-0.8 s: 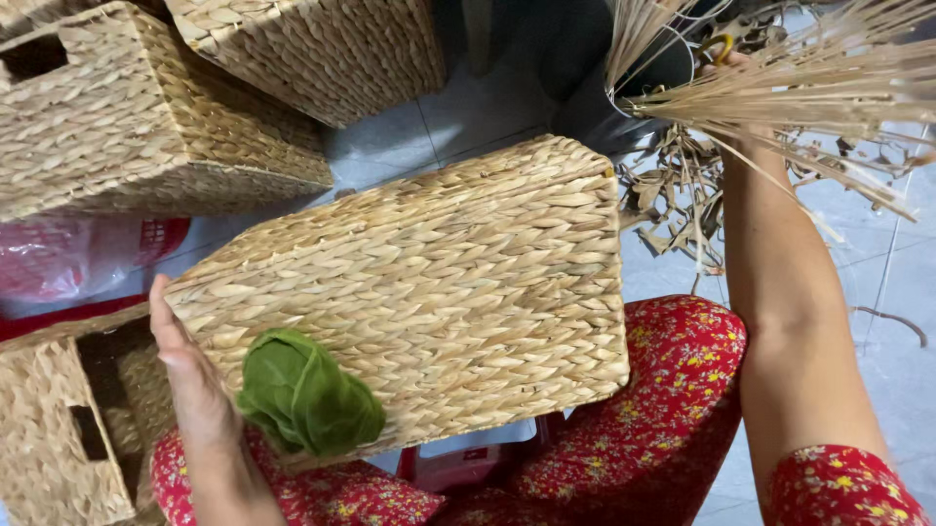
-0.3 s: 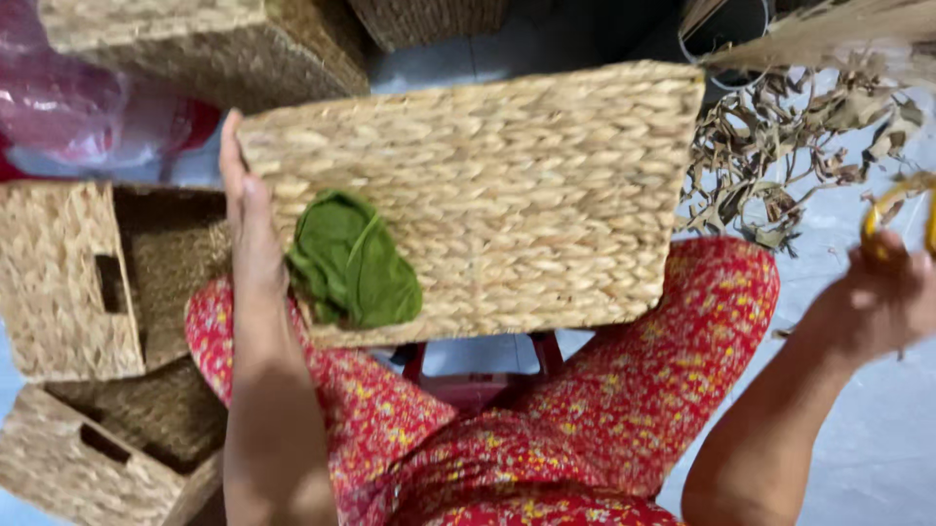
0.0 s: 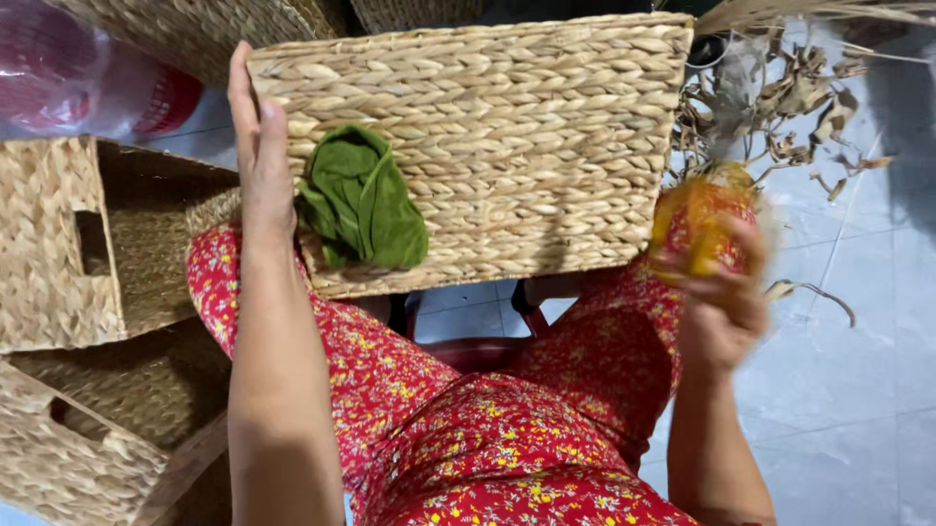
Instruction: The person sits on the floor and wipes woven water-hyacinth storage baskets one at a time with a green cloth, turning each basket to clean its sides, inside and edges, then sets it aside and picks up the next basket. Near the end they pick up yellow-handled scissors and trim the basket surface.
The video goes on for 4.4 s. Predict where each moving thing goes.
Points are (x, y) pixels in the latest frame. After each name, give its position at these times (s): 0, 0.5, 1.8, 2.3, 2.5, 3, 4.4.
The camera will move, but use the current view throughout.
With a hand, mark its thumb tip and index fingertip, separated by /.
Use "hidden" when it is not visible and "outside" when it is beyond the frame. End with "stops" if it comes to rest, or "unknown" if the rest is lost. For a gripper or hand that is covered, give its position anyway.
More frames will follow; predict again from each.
yellow-handled scissors: (695, 219) (563, 215) (574, 209) (574, 212) (574, 212) (569, 215) (681, 172)
right hand: (697, 294)/(693, 281) (572, 287)/(568, 272) (579, 239)/(570, 191) (580, 240)/(571, 192) (580, 239)/(568, 194) (577, 243)/(567, 197) (673, 174)/(703, 139)

